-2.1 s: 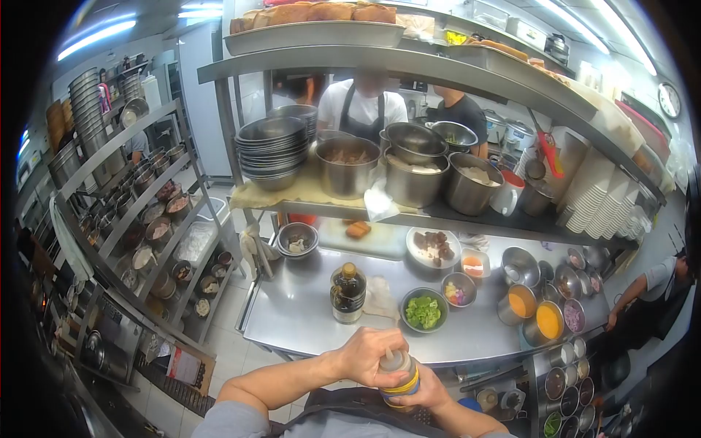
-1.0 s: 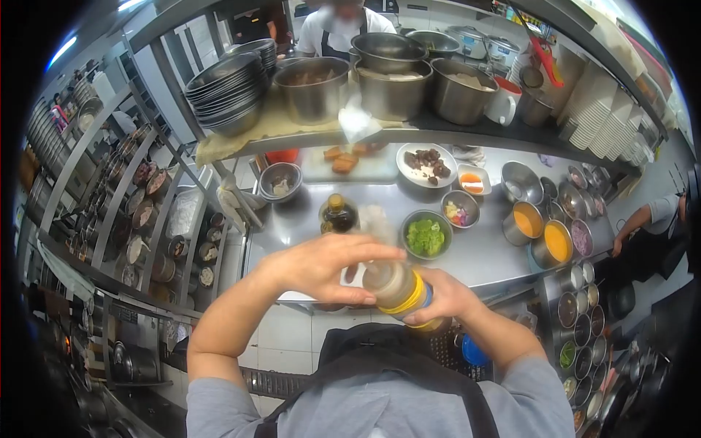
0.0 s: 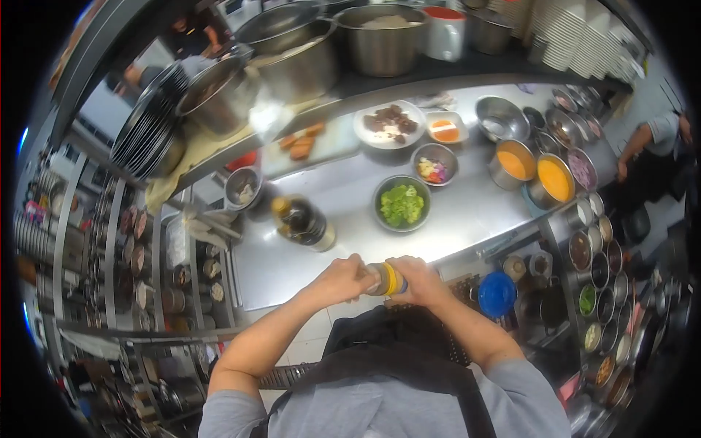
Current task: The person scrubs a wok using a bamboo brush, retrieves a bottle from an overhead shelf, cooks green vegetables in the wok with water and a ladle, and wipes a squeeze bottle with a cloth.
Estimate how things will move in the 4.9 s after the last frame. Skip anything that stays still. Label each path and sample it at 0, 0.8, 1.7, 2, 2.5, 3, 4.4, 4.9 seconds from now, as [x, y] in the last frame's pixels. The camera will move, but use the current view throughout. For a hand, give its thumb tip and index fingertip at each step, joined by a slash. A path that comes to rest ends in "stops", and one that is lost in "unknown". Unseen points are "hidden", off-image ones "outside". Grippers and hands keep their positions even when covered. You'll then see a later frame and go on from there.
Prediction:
squeeze bottle with yellow bands: [390, 279] [471, 219] [471, 196] stops
translucent nozzle cap: [369, 278] hidden [454, 219] [487, 287] [549, 382] [581, 421] hidden hidden
left hand: [378, 273]/[362, 269] [479, 190]/[457, 194] [460, 221]/[457, 215] [495, 293]/[496, 284] [546, 393]/[553, 379] [578, 427]/[581, 421] [592, 430]/[590, 427] unknown
right hand: [394, 293]/[390, 259] [469, 236]/[478, 205] [458, 215]/[481, 190] [520, 344]/[521, 344] outside outside outside outside

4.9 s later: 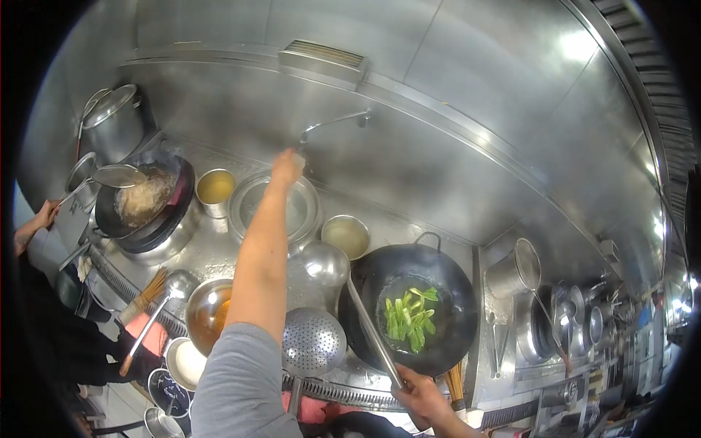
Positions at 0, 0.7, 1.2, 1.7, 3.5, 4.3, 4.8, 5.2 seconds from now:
translucent nozzle cap: [298, 162] [297, 203] [297, 236] [305, 167] outside outside outside outside
long-handled steel ladle: [363, 314] [381, 338] [395, 356] [372, 356] hidden hidden hidden hidden
left hand: [299, 163]/[291, 144] [290, 193]/[280, 202] [295, 244]/[297, 218] [296, 170]/[308, 153] outside outside outside outside
right hand: [394, 390]/[397, 364] [411, 406]/[412, 384] [427, 419]/[427, 394] [402, 421]/[402, 398] [460, 370]/[467, 361] outside unknown

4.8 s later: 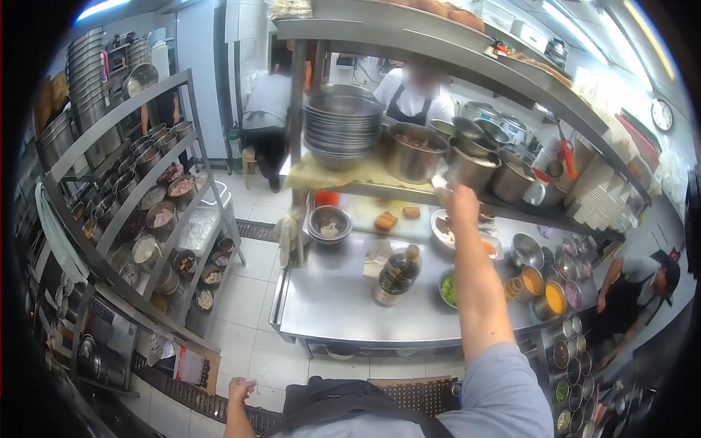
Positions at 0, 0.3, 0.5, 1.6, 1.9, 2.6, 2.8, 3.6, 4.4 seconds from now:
translucent nozzle cap: [251, 389] [224, 344] [210, 313] [312, 279] [314, 281] [307, 265] [296, 260] [317, 270] [310, 287]
white wiping cloth: [440, 185] [427, 228] [378, 266] [329, 282] [335, 293] [333, 244] [341, 239] [335, 289] [330, 275]
left hand: [253, 381]/[244, 377] [219, 348]/[213, 342] [221, 320]/[208, 303] [297, 286]/[304, 264] [317, 293]/[317, 265] [290, 255]/[311, 243] [276, 247]/[300, 242] [323, 288]/[315, 248] [314, 300]/[316, 267]
right hand: [445, 182]/[454, 181] [435, 228]/[433, 224] [391, 257]/[389, 257] [319, 281]/[314, 275] [318, 292]/[313, 280] [336, 250]/[332, 234] [340, 248]/[337, 234] [323, 279]/[314, 266] [334, 286]/[323, 269]

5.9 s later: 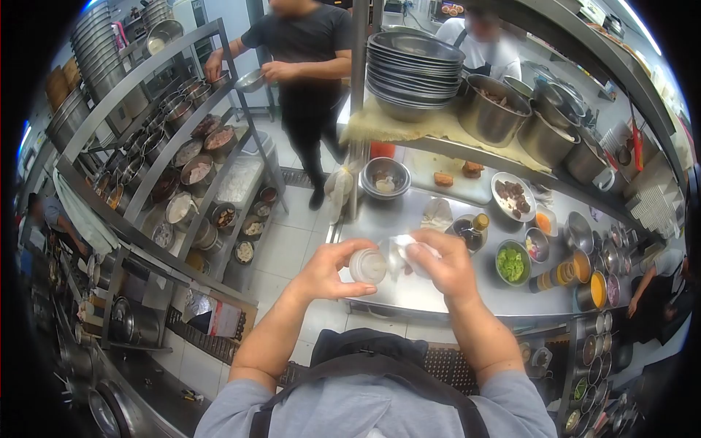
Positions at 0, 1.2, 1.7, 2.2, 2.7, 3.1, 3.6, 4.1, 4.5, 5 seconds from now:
translucent nozzle cap: [369, 266] [368, 253] [376, 263] [380, 277] [378, 268] [379, 275] [393, 281] [395, 274] [390, 277] [390, 282]
white wiping cloth: [403, 252] [390, 263] [394, 259] [398, 263] [390, 282] [399, 270] [418, 279] [419, 286] [417, 268] [410, 279]
left hand: [374, 286]/[374, 245] [379, 275]/[376, 239] [383, 278]/[375, 244] [382, 303]/[390, 259] [383, 288]/[384, 248] [386, 287]/[393, 256] [396, 292]/[397, 262] [400, 292]/[393, 255] [394, 290]/[392, 256] [393, 293]/[395, 259]
right hand: [403, 256]/[397, 244] [397, 265]/[392, 252] [399, 273]/[397, 259] [405, 276]/[402, 264] [401, 287]/[399, 277] [410, 283]/[404, 273] [409, 279]/[410, 265] [413, 277]/[416, 264] [411, 271]/[413, 259] [412, 284]/[407, 268]

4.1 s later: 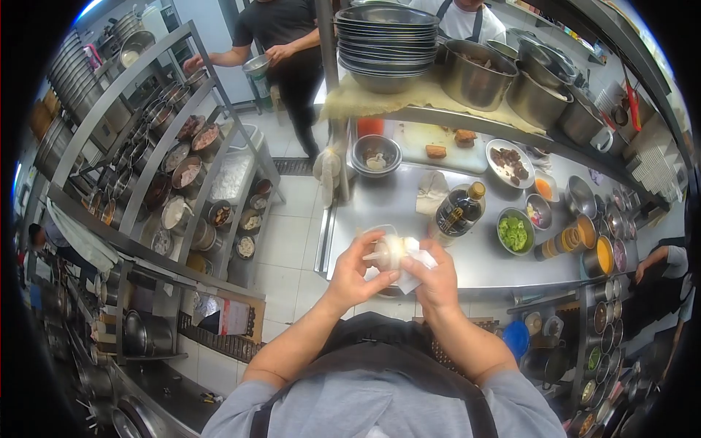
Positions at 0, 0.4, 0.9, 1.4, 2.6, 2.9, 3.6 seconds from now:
translucent nozzle cap: [388, 253] [383, 257] [384, 262] [388, 255] [379, 252] [387, 251] [417, 264]
white wiping cloth: [415, 264] [410, 245] [405, 256] [418, 252] [409, 283] [394, 271] [439, 282]
left hand: [395, 272]/[384, 233] [389, 269]/[383, 234] [389, 273]/[387, 237] [391, 268]/[388, 232] [386, 267]/[382, 233] [390, 265]/[385, 232] [423, 277]/[420, 246]
right hand: [407, 255]/[410, 240] [404, 248]/[405, 236] [407, 261]/[400, 246] [415, 255]/[411, 241] [411, 280]/[400, 261] [409, 275]/[394, 255] [438, 283]/[434, 269]

